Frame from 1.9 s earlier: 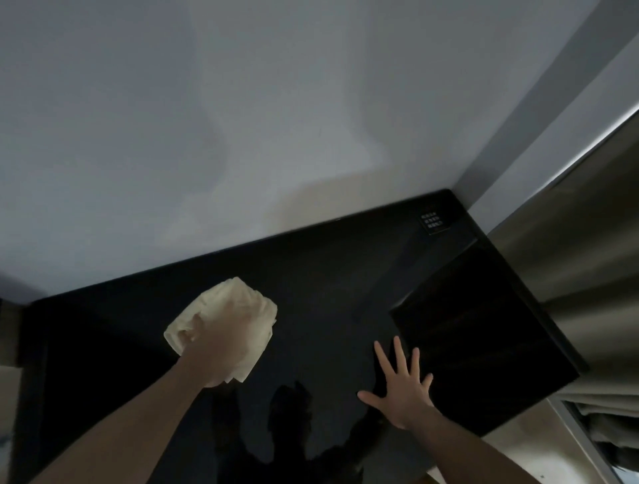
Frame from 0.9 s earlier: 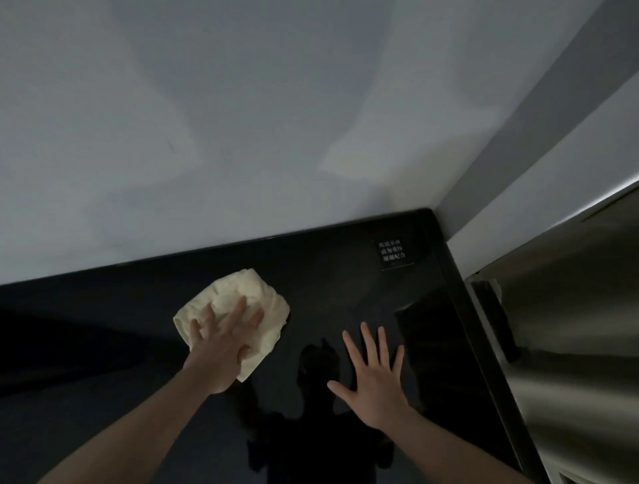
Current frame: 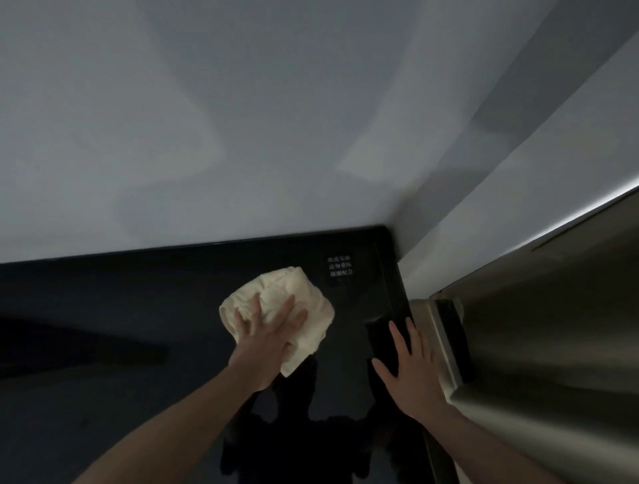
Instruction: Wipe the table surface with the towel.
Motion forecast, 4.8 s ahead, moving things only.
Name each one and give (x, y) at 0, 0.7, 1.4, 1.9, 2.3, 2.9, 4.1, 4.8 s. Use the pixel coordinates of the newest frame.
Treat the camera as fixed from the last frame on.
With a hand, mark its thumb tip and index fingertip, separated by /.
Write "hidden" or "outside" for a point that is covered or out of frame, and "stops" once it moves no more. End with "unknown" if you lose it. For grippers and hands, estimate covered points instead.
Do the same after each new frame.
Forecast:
cream towel: (279, 316) (367, 299) (282, 282) (320, 289) (326, 278) (190, 311) (28, 328) outside
left hand: (295, 341)/(303, 307) (328, 326)/(331, 283) (125, 413)/(106, 337) (122, 413)/(106, 331) (122, 413)/(108, 327) (26, 421)/(43, 335) outside outside
right hand: (376, 354)/(395, 319) (376, 323)/(391, 283) (247, 290)/(279, 261) (302, 297)/(328, 270) (294, 276)/(333, 254) (159, 314)/(203, 284) outside/(56, 300) outside

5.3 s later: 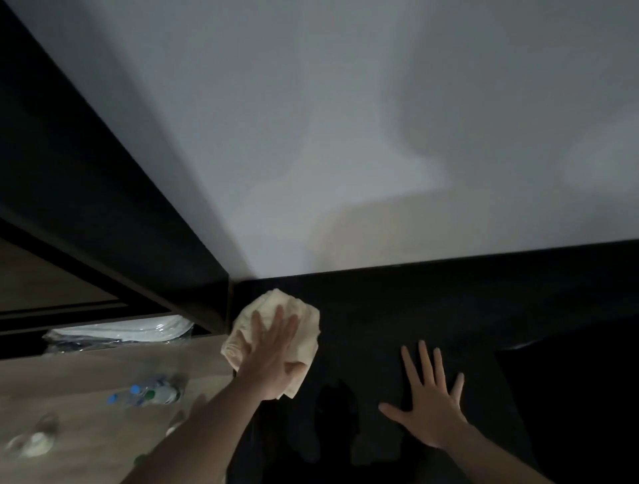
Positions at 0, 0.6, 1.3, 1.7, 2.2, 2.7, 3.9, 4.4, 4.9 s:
cream towel: (275, 339) (274, 314) (344, 308) (426, 293) (433, 298) (457, 293) (559, 281) outside outside
left hand: (306, 358)/(289, 312) (313, 317)/(288, 287) (383, 318)/(370, 285) (470, 310)/(460, 275) (435, 320)/(423, 284) (474, 316)/(470, 282) (530, 352)/(478, 286) (544, 346)/(491, 281) (538, 350)/(483, 281)
right hand: (377, 401)/(408, 346) (381, 401)/(409, 349) (461, 383)/(463, 333) (529, 383)/(524, 330) (550, 378)/(549, 326) (615, 358)/(613, 313) (531, 293)/(537, 256) outside outside

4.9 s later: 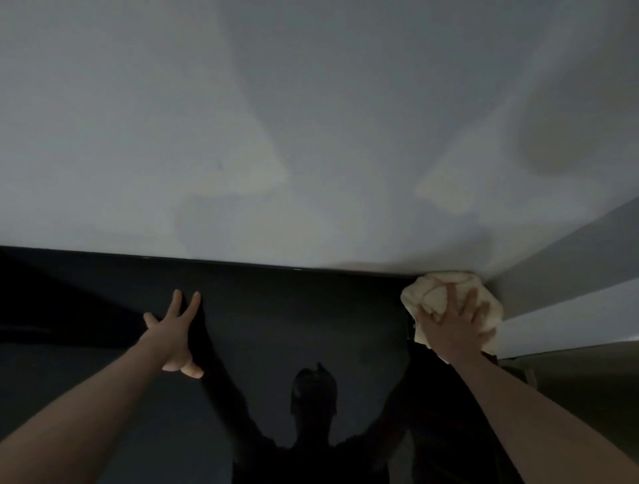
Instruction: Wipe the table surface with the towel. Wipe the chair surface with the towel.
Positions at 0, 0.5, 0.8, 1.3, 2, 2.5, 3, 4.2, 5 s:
cream towel: (450, 310) (295, 301) (199, 299) (197, 304) (59, 286) outside outside outside outside
left hand: (206, 374)/(195, 290) (128, 376)/(122, 310) (33, 402)/(30, 325) (32, 400)/(33, 319) outside outside outside outside outside
right hand: (418, 307)/(451, 286) (254, 291)/(292, 270) (157, 308)/(195, 278) (168, 305)/(225, 274) (13, 276)/(83, 258) outside outside outside outside

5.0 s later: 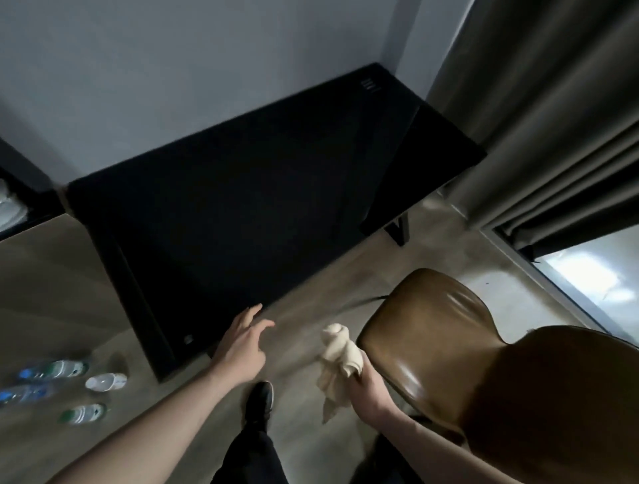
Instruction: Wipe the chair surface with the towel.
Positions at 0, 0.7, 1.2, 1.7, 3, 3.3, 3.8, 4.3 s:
cream towel: (338, 367) (432, 361) (422, 361) (416, 382) (410, 394) (403, 369) (397, 337) (416, 398)
left hand: (250, 350)/(272, 321) (379, 372)/(380, 353) (380, 342)/(360, 330) (372, 387)/(369, 385) (373, 406)/(364, 382) (370, 399)/(362, 378) (368, 395)/(362, 375) (373, 406)/(365, 385)
right hand: (342, 368)/(341, 354) (424, 380)/(429, 345) (408, 359)/(422, 341) (404, 390)/(405, 364) (399, 404)/(398, 377) (387, 375)/(390, 350) (383, 346)/(382, 325) (407, 407)/(403, 382)

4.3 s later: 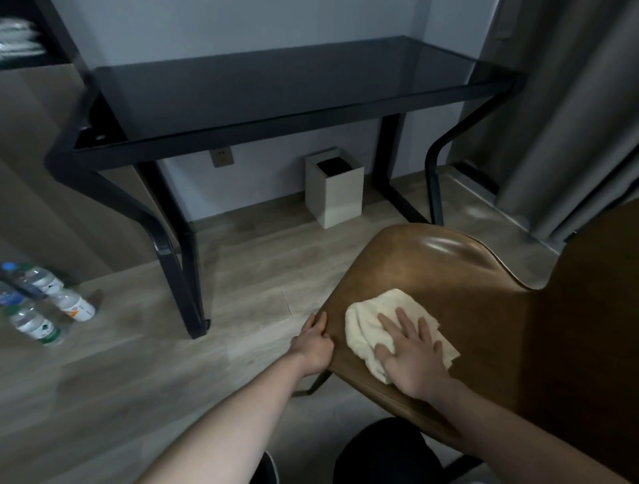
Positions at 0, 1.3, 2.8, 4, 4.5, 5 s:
cream towel: (395, 334) (439, 346) (360, 313) (364, 297) (468, 339) (414, 303)
left hand: (325, 333)/(322, 310) (326, 332)/(324, 311) (326, 333)/(317, 316) (350, 336)/(331, 305) stops
right hand: (377, 341)/(380, 311) (406, 340)/(429, 313) (334, 326)/(339, 290) (335, 302)/(344, 275) (441, 335)/(463, 314) (385, 303)/(401, 276)

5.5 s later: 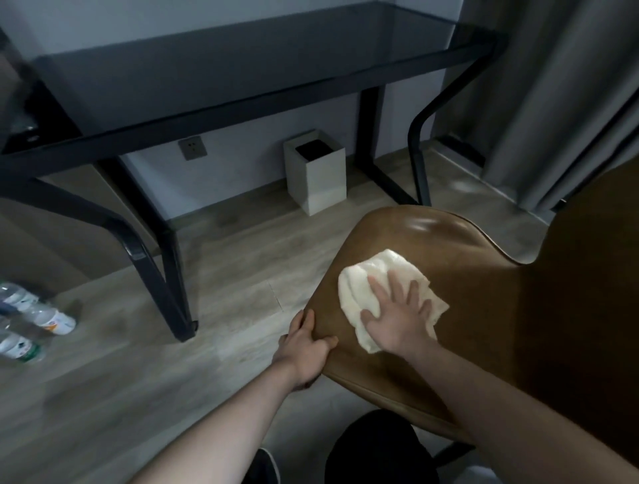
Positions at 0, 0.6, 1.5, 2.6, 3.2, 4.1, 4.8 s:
cream towel: (389, 299) (397, 260) (451, 236) (432, 304) (468, 287) (387, 266) (395, 297)
left hand: (336, 333)/(311, 305) (335, 331)/(310, 305) (339, 319)/(316, 294) (339, 323)/(316, 297) (340, 321)/(318, 295) (336, 313)/(316, 290) (327, 299)/(301, 278)
right hand: (362, 310)/(371, 276) (369, 266)/(384, 239) (418, 240)/(442, 216) (400, 309)/(420, 280) (440, 294)/(464, 269) (360, 279)/(369, 245) (374, 307)/(382, 280)

